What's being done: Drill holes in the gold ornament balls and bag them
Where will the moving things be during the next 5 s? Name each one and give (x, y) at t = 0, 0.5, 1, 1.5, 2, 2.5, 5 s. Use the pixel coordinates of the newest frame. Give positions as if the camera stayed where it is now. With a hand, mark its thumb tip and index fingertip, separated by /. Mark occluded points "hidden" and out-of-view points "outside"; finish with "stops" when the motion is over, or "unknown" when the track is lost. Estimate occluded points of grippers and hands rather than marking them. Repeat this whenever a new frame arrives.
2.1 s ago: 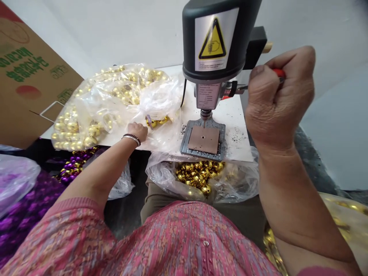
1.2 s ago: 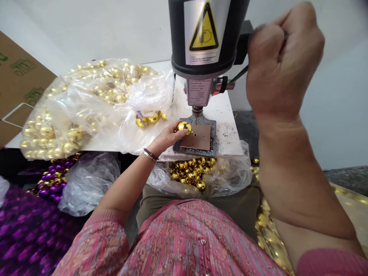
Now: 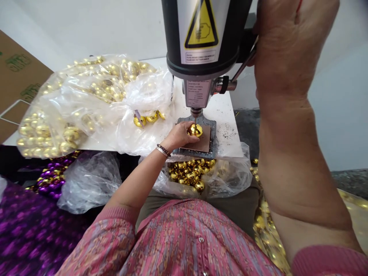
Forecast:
drill press lever with red knob: (250, 58) (250, 104) (242, 113) (241, 116) (252, 73) (249, 79) (253, 57)
gold ornament ball: (196, 131) (196, 131) (197, 131) (197, 131) (194, 166) hidden hidden
left hand: (197, 139)/(197, 128) (197, 140)/(197, 131) (198, 140)/(198, 130) (198, 140)/(199, 129) (191, 178)/(197, 162) (157, 119)/(160, 114) (198, 139)/(196, 126)
right hand: outside/(289, 4) (240, 101)/(239, 103) (236, 114)/(233, 112) (238, 114)/(235, 113) (274, 40)/(269, 55) (271, 49)/(265, 64) outside/(282, 14)

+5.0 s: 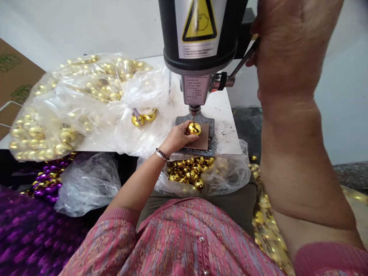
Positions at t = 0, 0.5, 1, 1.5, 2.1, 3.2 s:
drill press lever with red knob: (251, 52) (250, 98) (244, 105) (235, 116) (249, 71) (246, 77)
gold ornament ball: (194, 130) (195, 129) (195, 129) (196, 129) (194, 153) hidden
left hand: (197, 137)/(195, 125) (198, 137)/(195, 124) (197, 137)/(196, 125) (197, 137)/(195, 124) (193, 164)/(196, 149) (154, 122)/(153, 119)
right hand: outside/(280, 7) (244, 95)/(242, 101) (235, 104)/(236, 104) (231, 118)/(230, 119) (261, 40)/(275, 47) (255, 56)/(272, 66)

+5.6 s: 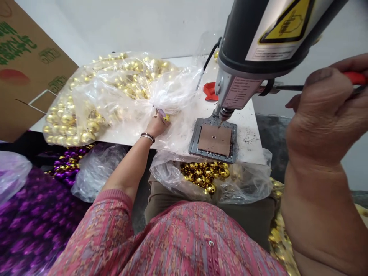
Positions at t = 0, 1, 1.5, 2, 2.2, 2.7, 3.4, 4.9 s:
drill press lever with red knob: (305, 87) hidden hidden (308, 56) (345, 64) (301, 110) (286, 119) (311, 81)
gold ornament ball: (166, 119) (203, 132) (209, 131) (215, 133) (216, 132) (216, 133) (217, 132) hidden
left hand: (167, 122)/(163, 115) (206, 134)/(204, 124) (212, 137)/(209, 127) (214, 141)/(216, 127) (215, 141)/(217, 130) stops

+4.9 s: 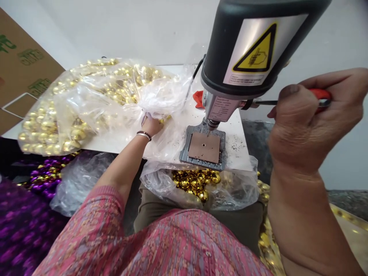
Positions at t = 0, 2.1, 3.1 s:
drill press lever with red knob: (282, 102) (279, 81) (273, 128)
right hand: (291, 87)/(294, 100) (332, 4)/(329, 36) (266, 125)/(266, 124)

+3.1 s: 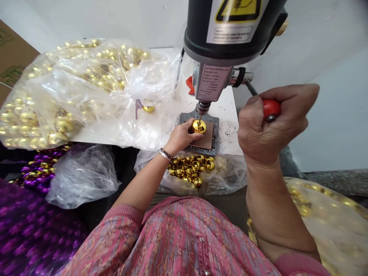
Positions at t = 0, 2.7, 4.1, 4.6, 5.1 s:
drill press lever with red knob: (263, 103) (286, 63) hidden (276, 50) (268, 99)
gold ornament ball: (149, 107) (159, 107) (196, 126) (200, 126) (200, 126)
left hand: (200, 135)/(198, 121) (161, 109)/(161, 107) (196, 133)/(194, 121) (201, 136)/(199, 119) (201, 136)/(202, 121)
right hand: (256, 100)/(257, 100) (287, 42)/(302, 57) unknown

